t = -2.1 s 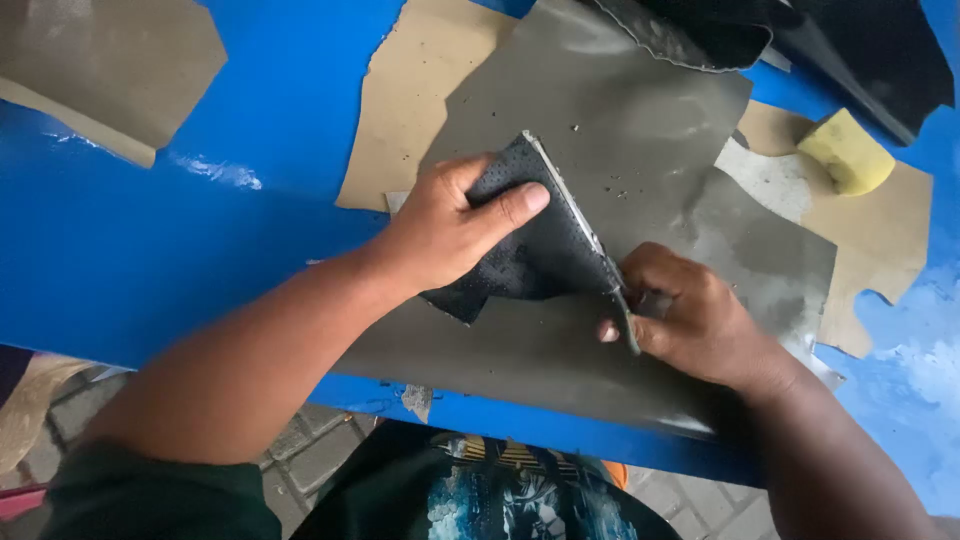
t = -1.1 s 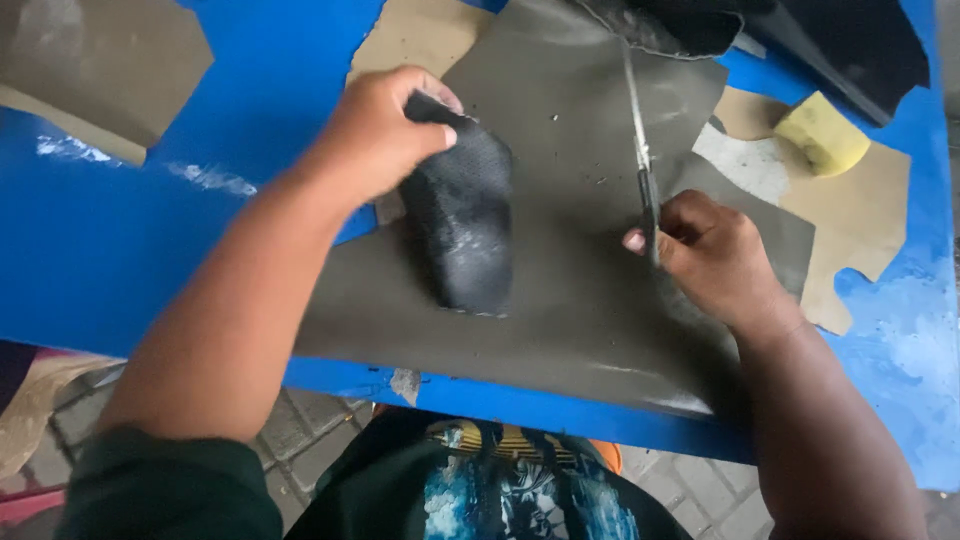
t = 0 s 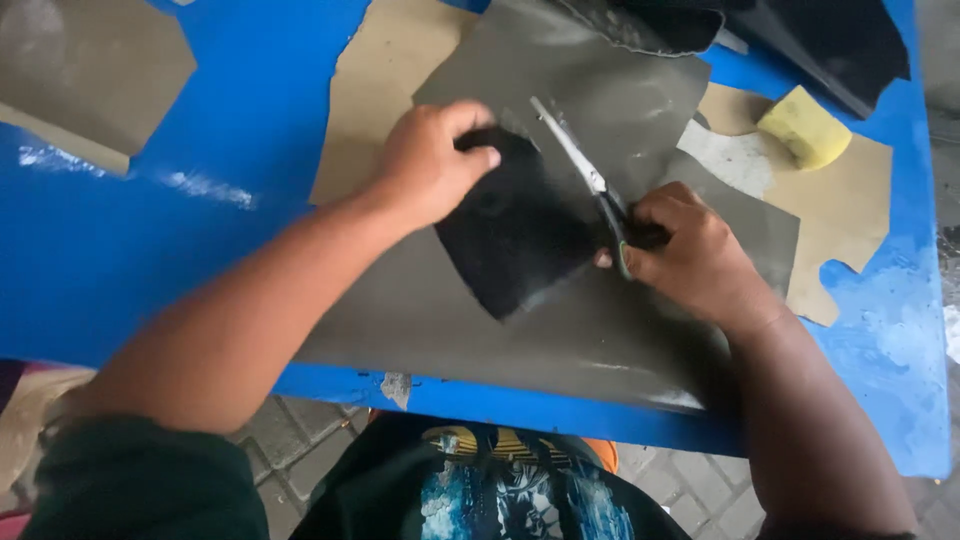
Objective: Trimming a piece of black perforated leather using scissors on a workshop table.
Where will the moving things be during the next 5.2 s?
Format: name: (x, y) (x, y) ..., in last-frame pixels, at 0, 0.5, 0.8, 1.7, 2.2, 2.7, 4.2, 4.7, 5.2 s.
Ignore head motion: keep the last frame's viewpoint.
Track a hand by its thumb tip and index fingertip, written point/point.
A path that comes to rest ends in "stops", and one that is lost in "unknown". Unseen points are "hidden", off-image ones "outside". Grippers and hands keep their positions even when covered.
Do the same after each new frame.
black perforated leather piece: (514, 228) (517, 234) (510, 232) (510, 242) (512, 238) (508, 278) (487, 241) stops
dark-handled scissors: (597, 185) (588, 202) (583, 198) (573, 203) (588, 196) (600, 176) (576, 206) stops
left hand: (494, 154)/(492, 139) (513, 153)/(520, 150) (516, 144)/(516, 149) (539, 161)/(533, 168) (519, 157)/(524, 151) (521, 214)/(512, 200) (538, 154)/(539, 143) (538, 159)/(541, 155) (535, 167)/(538, 163)
right hand: (603, 262)/(636, 239) (611, 269)/(625, 234) (603, 262)/(625, 245) (581, 271)/(614, 244) (594, 269)/(613, 250) (603, 256)/(635, 251) (573, 275)/(609, 250) (574, 273)/(614, 254) (580, 267)/(611, 262)

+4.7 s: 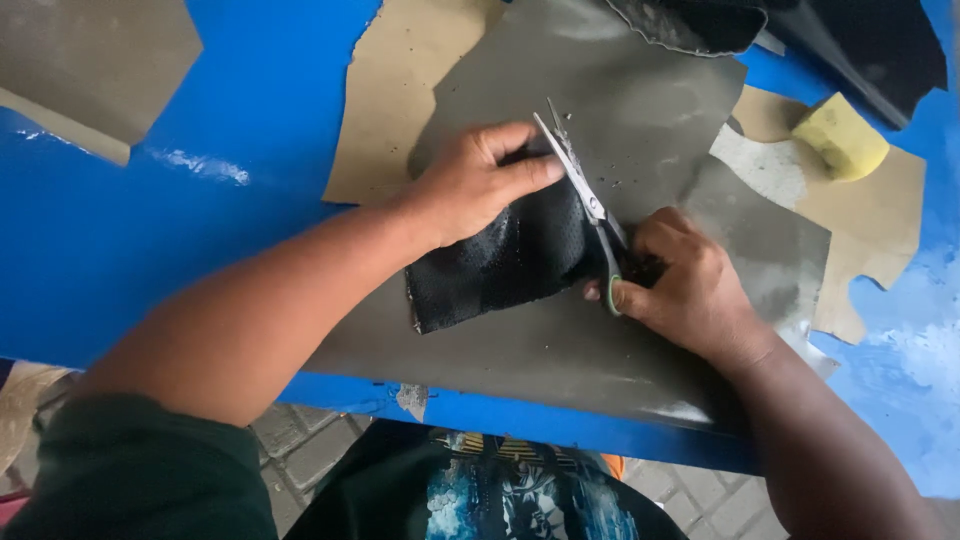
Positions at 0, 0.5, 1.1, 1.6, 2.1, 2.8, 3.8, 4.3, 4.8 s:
black perforated leather piece: (507, 252) (506, 250) (507, 250) (504, 261) (502, 255) (494, 253) (484, 259) (499, 242) (468, 258)
dark-handled scissors: (594, 210) (596, 208) (605, 210) (597, 216) (604, 216) (642, 173) (613, 211) (609, 233) (586, 230)
left hand: (569, 164)/(571, 159) (565, 172)/(567, 167) (561, 165)/(565, 180) (571, 172)/(573, 188) (573, 177)/(574, 169) (562, 192)/(551, 174) (561, 205)/(550, 191) (554, 183)/(519, 164) (539, 213)/(521, 204)
right hand: (595, 281)/(636, 263) (601, 276)/(634, 271) (613, 289)/(641, 263) (605, 282)/(630, 265) (607, 299)/(641, 269) (625, 266)/(652, 263) (614, 292)/(638, 270) (627, 314)/(662, 294) (613, 305)/(652, 280)

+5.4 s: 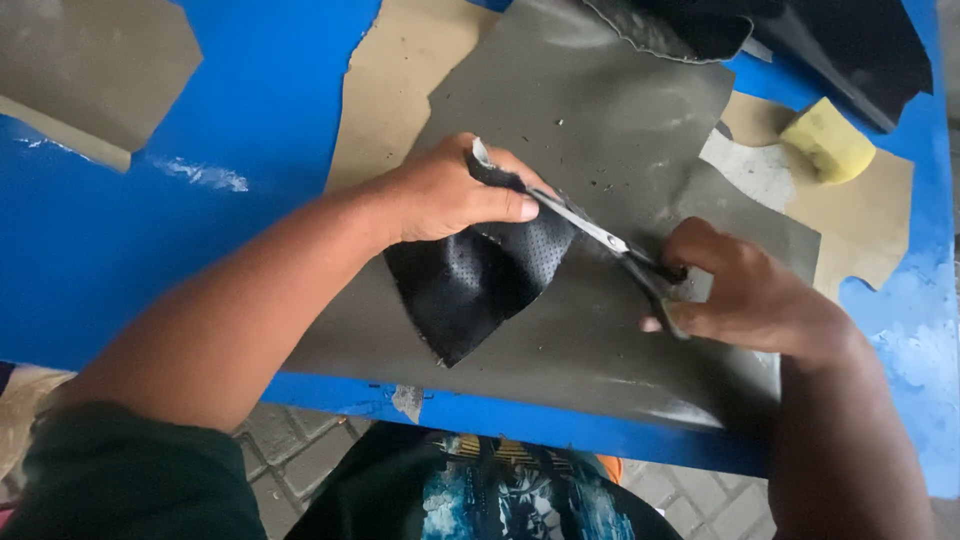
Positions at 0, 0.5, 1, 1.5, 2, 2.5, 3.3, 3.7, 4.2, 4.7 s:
black perforated leather piece: (477, 267) (477, 263) (476, 265) (473, 267) (474, 271) (476, 272) (484, 262) (514, 235) (523, 248) (517, 262)
dark-handled scissors: (615, 245) (616, 248) (607, 243) (599, 247) (591, 246) (589, 245) (611, 215) (601, 219) (597, 228) (589, 240)
left hand: (530, 209)/(551, 200) (527, 197)/(523, 202) (527, 201)/(519, 210) (536, 212)/(506, 214) (536, 218)/(521, 219) (537, 217)/(533, 212) (492, 100)/(526, 181) (527, 170)/(520, 175) (538, 188)/(541, 195) (550, 213)/(561, 215)
right hand: (647, 330)/(672, 293) (650, 325)/(681, 305) (645, 314)/(682, 301) (642, 325)/(674, 295) (643, 311)/(660, 293) (611, 323)/(657, 301) (611, 299)/(643, 274) (602, 303)/(634, 265) (619, 297)/(648, 286) (610, 307)/(632, 277)

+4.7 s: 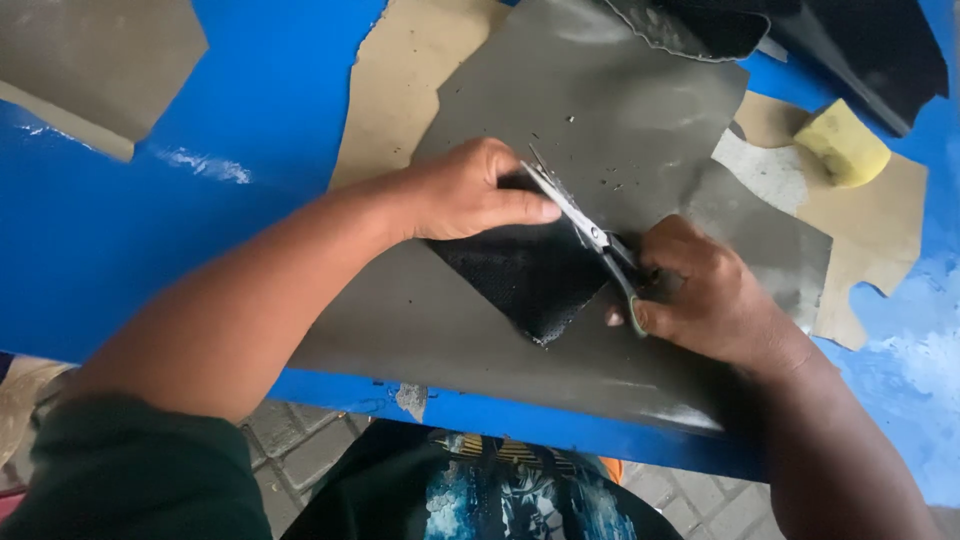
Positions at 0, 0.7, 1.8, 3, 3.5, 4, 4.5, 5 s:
black perforated leather piece: (525, 260) (537, 242) (510, 254) (503, 251) (510, 248) (508, 247) (500, 255) (508, 266)
dark-handled scissors: (597, 239) (648, 204) (611, 217) (612, 222) (614, 230) (614, 226) (603, 228) (606, 225)
left hand: (560, 211)/(571, 213) (546, 176)/(550, 183) (561, 173)/(555, 187) (555, 197)/(554, 189) (557, 180)/(559, 181) (557, 179)/(550, 185) (543, 210)/(550, 189) (564, 209)/(563, 203)
right hand: (617, 307)/(640, 277) (649, 279)/(656, 282) (614, 293)/(660, 286) (624, 303)/(646, 273) (626, 306)/(669, 284) (639, 296)/(650, 289) (623, 301)/(647, 278) (618, 298)/(660, 283)

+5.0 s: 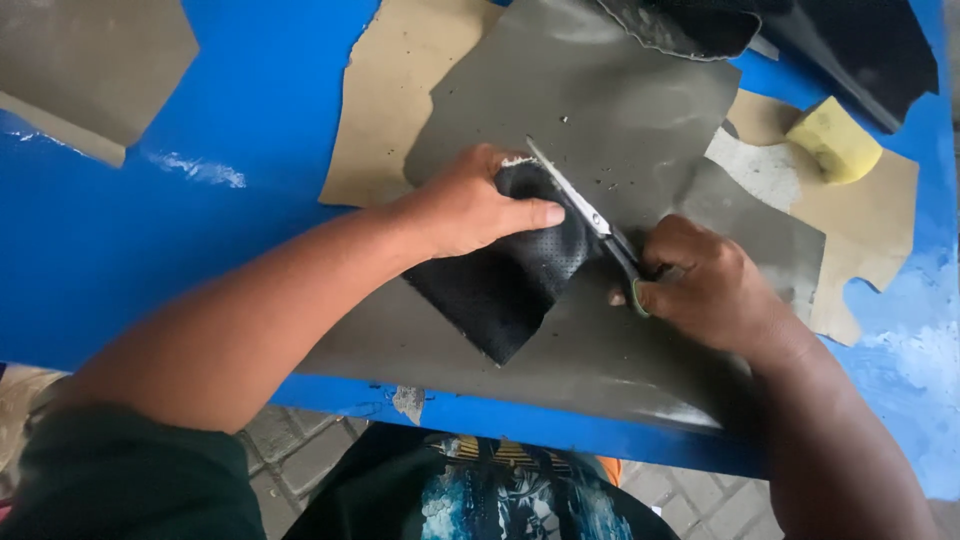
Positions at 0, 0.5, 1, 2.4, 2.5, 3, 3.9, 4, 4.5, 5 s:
black perforated leather piece: (502, 267) (505, 247) (505, 244) (514, 242) (517, 246) (520, 253) (505, 266) stops
dark-handled scissors: (600, 225) (632, 239) (630, 238) (619, 233) (615, 231) (617, 240) (596, 232) (595, 233) (597, 227) (605, 220)
left hand: (557, 210)/(556, 204) (549, 190)/(553, 176) (546, 182)/(526, 184) (546, 172)/(519, 190) (553, 183)/(545, 198) (555, 193)/(543, 209) (559, 188)/(563, 191) (563, 190)/(568, 193) (553, 179)/(555, 191) (568, 171)/(572, 194)
right hand: (614, 298)/(654, 282) (663, 323)/(671, 289) (653, 321)/(660, 293) (627, 306)/(673, 295) (622, 307)/(670, 292) (631, 315)/(659, 293) (607, 312)/(629, 282) (602, 318)/(628, 287) (608, 316)/(635, 283) (614, 307)/(635, 283)

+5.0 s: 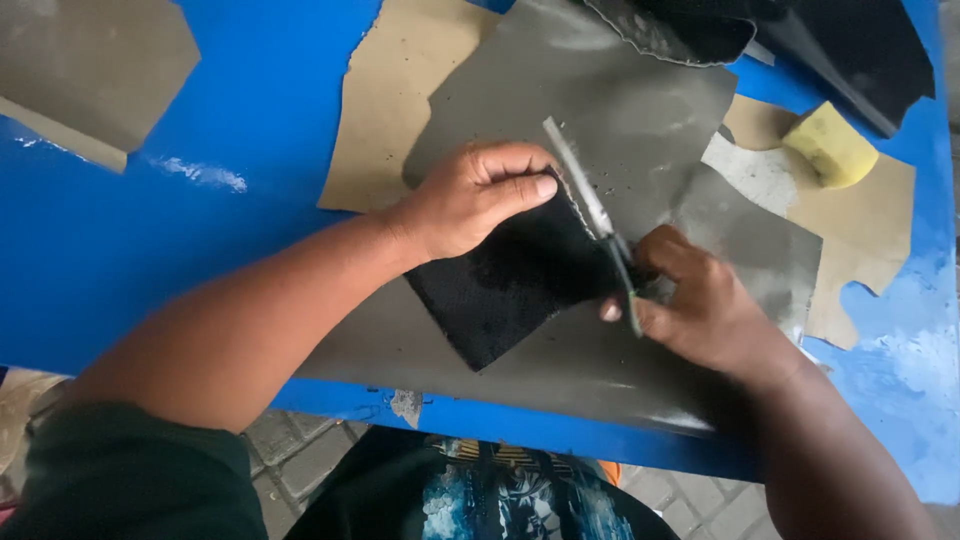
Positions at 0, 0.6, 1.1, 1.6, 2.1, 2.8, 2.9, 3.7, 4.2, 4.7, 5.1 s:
left hand: (564, 175)/(568, 198) (557, 196)/(548, 217) (556, 193)/(547, 211) (549, 192)/(540, 212) (549, 179)/(542, 203) (562, 206)/(563, 195) (558, 200)/(548, 197) (555, 206)/(551, 199) (554, 209)/(551, 194) (551, 203)/(556, 195) (552, 204)/(548, 198)
right hand: (610, 311)/(632, 286) (597, 304)/(639, 291) (606, 308)/(634, 283) (615, 296)/(635, 284) (614, 294)/(636, 284) (617, 316)/(656, 290) (615, 305)/(663, 296) (627, 319)/(655, 282) (633, 317)/(665, 272) (627, 299)/(662, 275) (616, 293)/(670, 280)

